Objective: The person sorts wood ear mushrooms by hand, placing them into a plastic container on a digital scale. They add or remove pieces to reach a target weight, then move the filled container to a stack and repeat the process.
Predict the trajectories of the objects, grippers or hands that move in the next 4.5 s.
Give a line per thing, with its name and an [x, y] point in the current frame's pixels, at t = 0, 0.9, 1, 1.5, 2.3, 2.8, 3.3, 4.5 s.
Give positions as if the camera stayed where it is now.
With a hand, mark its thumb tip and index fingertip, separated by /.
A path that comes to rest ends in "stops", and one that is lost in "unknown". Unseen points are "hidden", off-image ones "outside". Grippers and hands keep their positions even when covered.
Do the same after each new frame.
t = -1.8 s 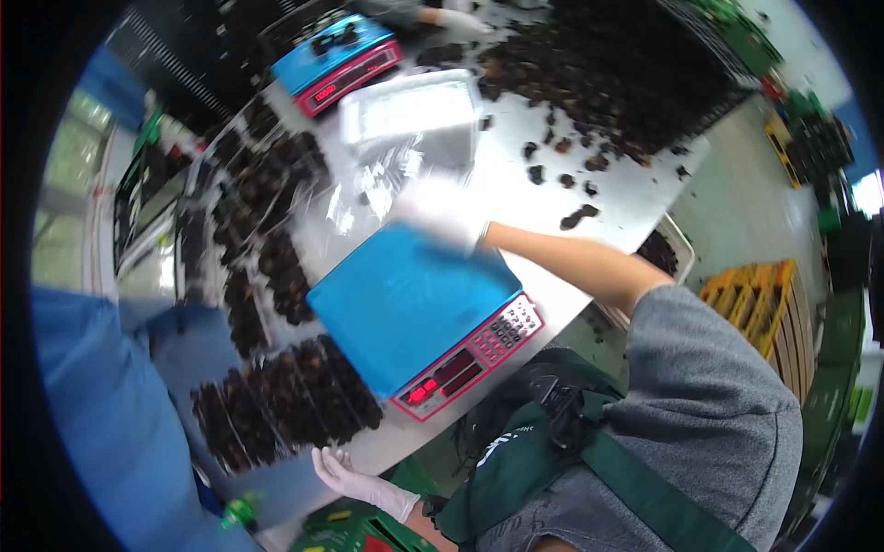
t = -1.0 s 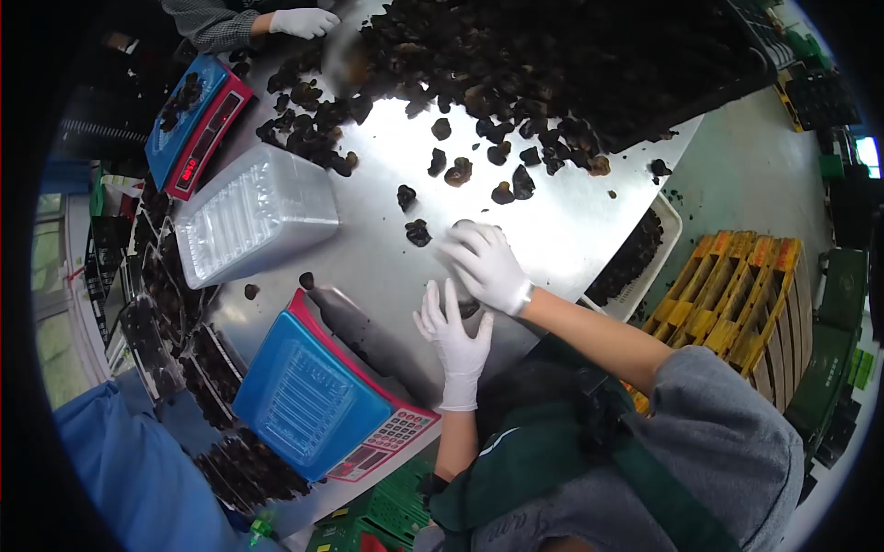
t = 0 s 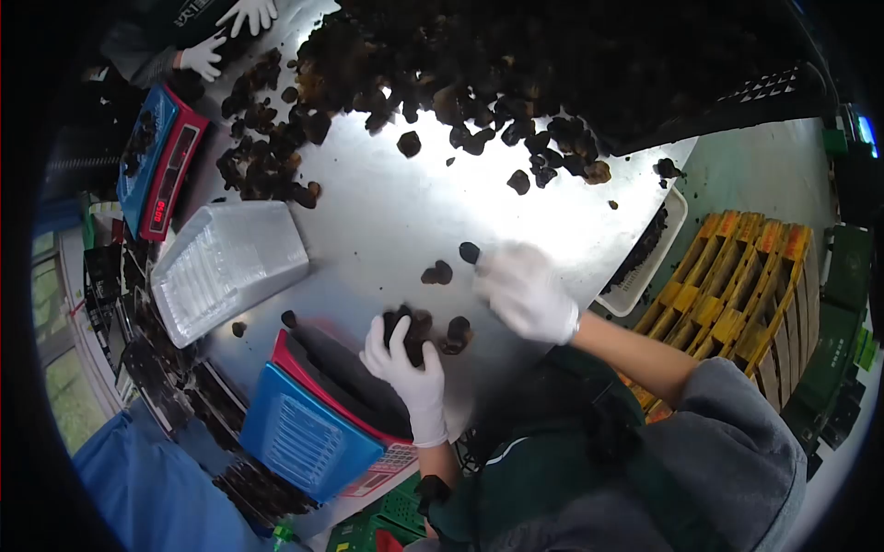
left hand: [424, 346]/[407, 321] [419, 357]/[387, 342] [417, 356]/[389, 340] [559, 321]/[570, 289] [522, 301]/[506, 272] [405, 228]/[378, 187] [358, 301]/[344, 277] [410, 365]/[373, 358]
right hand: [494, 311]/[475, 284] [638, 214]/[655, 203] [668, 239]/[676, 231] [578, 189]/[579, 178] [428, 115]/[430, 72] [516, 199]/[515, 155] [431, 151]/[426, 111] [409, 183]/[393, 172]

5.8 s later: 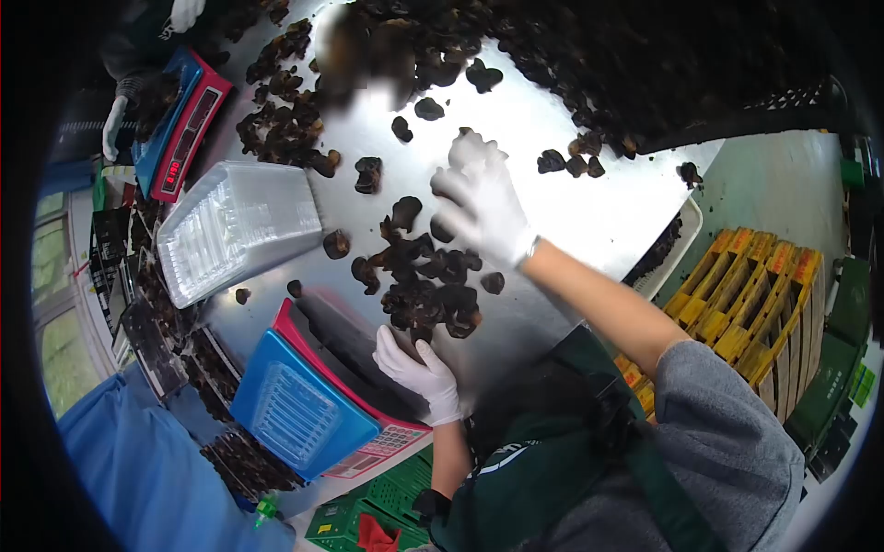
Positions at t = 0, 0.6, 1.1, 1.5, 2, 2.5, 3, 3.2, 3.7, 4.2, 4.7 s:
dark wood ear mushroom piece: hidden hidden hidden hidden hidden [460, 91] [461, 105] [486, 138] [416, 121] [692, 230] hidden
left hand: [421, 340]/[384, 329] [421, 339]/[384, 329] [424, 338]/[382, 332] [422, 337]/[383, 330] [421, 337]/[384, 331] [421, 338]/[384, 329] [421, 339]/[382, 330] [421, 338]/[381, 330] [419, 338]/[382, 328] [400, 346]/[362, 343] [393, 250]/[378, 220]
right hand: [436, 220]/[431, 176] [403, 146]/[397, 132] [401, 46]/[405, 26] [478, 155]/[461, 119] [394, 118]/[395, 99] [400, 214]/[395, 169] [462, 113]/[456, 97] [486, 147]/[485, 136] [416, 129]/[420, 118] [693, 237]/[705, 220] [401, 225]/[396, 189]

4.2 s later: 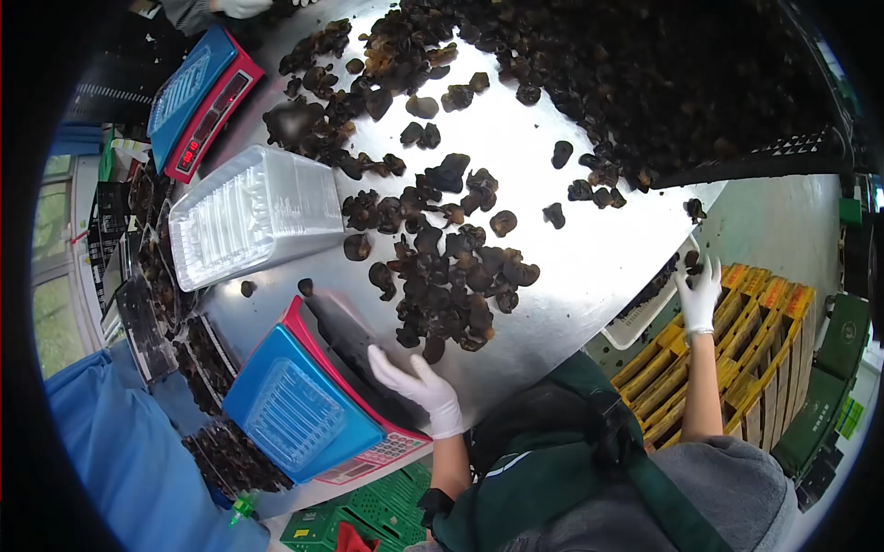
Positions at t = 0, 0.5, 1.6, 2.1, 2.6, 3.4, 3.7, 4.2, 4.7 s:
handful of wood ear mushrooms: [447, 286] [447, 286] [447, 286] [447, 286] [435, 324] [296, 421] stops
handful of wood ear mushrooms: hidden hidden hidden hidden [444, 241] [444, 241] [444, 307] [464, 296] [460, 294]
left hand: [413, 354]/[373, 348] [416, 258]/[404, 228] [372, 292]/[339, 274] [445, 357]/[369, 305] [443, 352]/[401, 299] [299, 472]/[248, 440] [405, 410]/[358, 379] [473, 348]/[416, 306] [440, 322]/[387, 282]
right hand: [694, 268]/[706, 253] [427, 235]/[425, 199] [658, 221]/[675, 206] [512, 326]/[512, 238] [456, 346]/[416, 319] [316, 378]/[286, 344] [440, 305]/[420, 276] [511, 298]/[482, 228] [518, 296]/[485, 219]

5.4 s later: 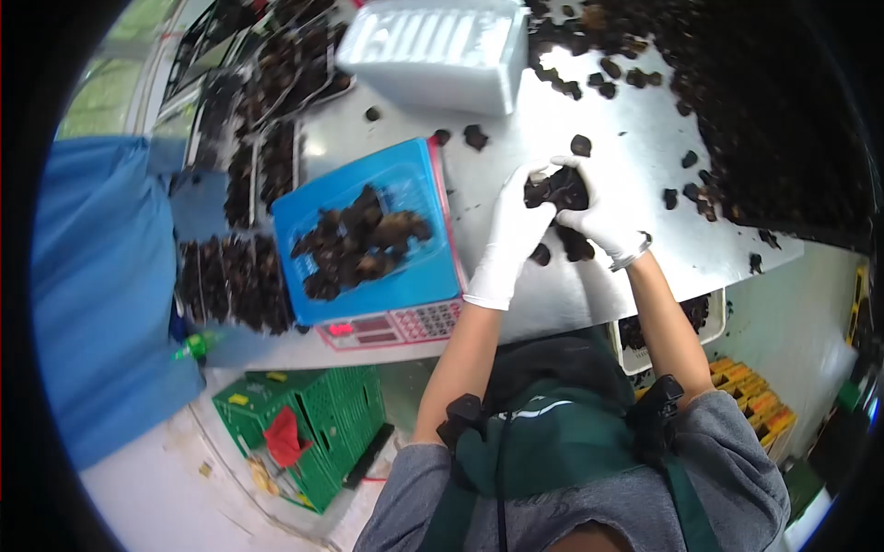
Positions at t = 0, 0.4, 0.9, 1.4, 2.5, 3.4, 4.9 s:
handful of wood ear mushrooms: [557, 189] [344, 240] [328, 252] stops
left hand: [545, 207]/[544, 166] [336, 261]/[317, 210] [281, 314]/[258, 279] [283, 317]/[266, 290] [324, 264]/[297, 233] [267, 327]/[260, 308] [282, 287]/[275, 270]
right hand: [569, 210]/[558, 160] [368, 261]/[341, 203] [472, 214]/[461, 184] [329, 243]/[310, 216] [338, 220]/[315, 216] [396, 254]/[358, 240] [529, 259]/[520, 241]

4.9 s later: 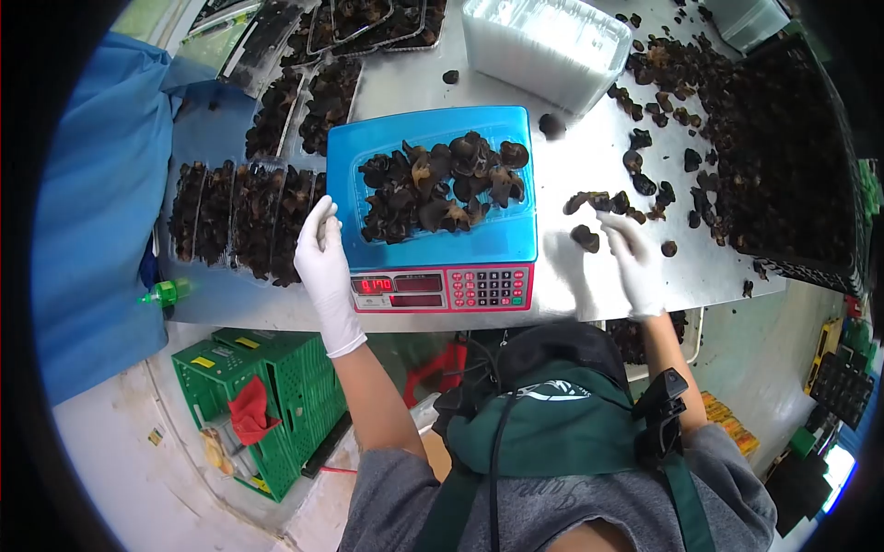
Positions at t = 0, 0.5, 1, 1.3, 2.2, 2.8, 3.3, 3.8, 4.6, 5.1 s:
left hand: [331, 218]/[324, 199] [421, 195]/[382, 156] [356, 192]/[349, 162] [332, 230]/[324, 203] [295, 206]/[294, 188] [358, 220]/[354, 195] [348, 196]/[343, 183] [316, 202]/[314, 180] [378, 226]/[373, 215] [353, 183]/[345, 168]
right hand: [608, 237]/[601, 221] [475, 214]/[465, 184] [466, 205]/[464, 168] [474, 247]/[464, 234] [595, 233]/[586, 224] [568, 259]/[558, 248] [571, 258]/[564, 249] [574, 261]/[565, 250] [549, 270]/[541, 259] [551, 201]/[555, 178]

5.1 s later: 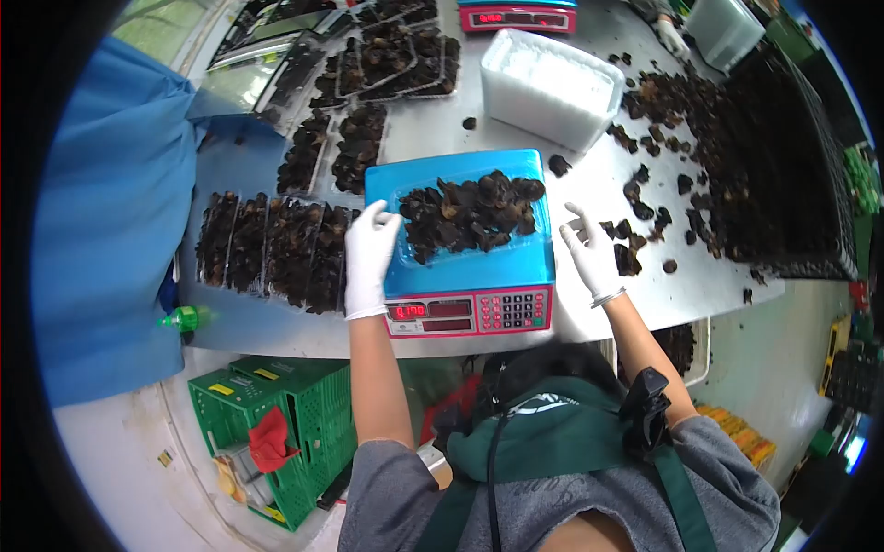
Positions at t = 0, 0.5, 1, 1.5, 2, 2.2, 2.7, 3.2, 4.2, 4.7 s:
clear plastic tray: [470, 218] [402, 255] [254, 250] [261, 239] stops
clear plastic tray: hidden hidden hidden [503, 77] [551, 70] [491, 74] [475, 205] stops
handful of wood ear mushrooms: [461, 221] [395, 261] [252, 256] [259, 242] stops
handful of wood ear mushrooms: [483, 210] [407, 239] [255, 240] [263, 228] stops
dark wood ear mushroom piece: hidden hidden hidden hidden hidden hidden [652, 175] [652, 175] [652, 175] [651, 223]
left hand: [392, 217]/[383, 204] [358, 311]/[345, 302] [245, 304]/[240, 301] [250, 324]/[246, 318] [287, 341]/[286, 329] [308, 322]/[306, 308] [563, 273]/[571, 263] [603, 235]/[595, 209] [615, 291]/[599, 217] [618, 285]/[593, 212]
right hand: [564, 229]/[567, 210] [466, 201]/[458, 188] [270, 191]/[270, 183] [481, 72]/[481, 42] [555, 87]/[559, 91] [528, 114]/[530, 110] [636, 217]/[636, 201] [635, 235]/[633, 221] [630, 289]/[649, 236] [644, 230]/[648, 213]

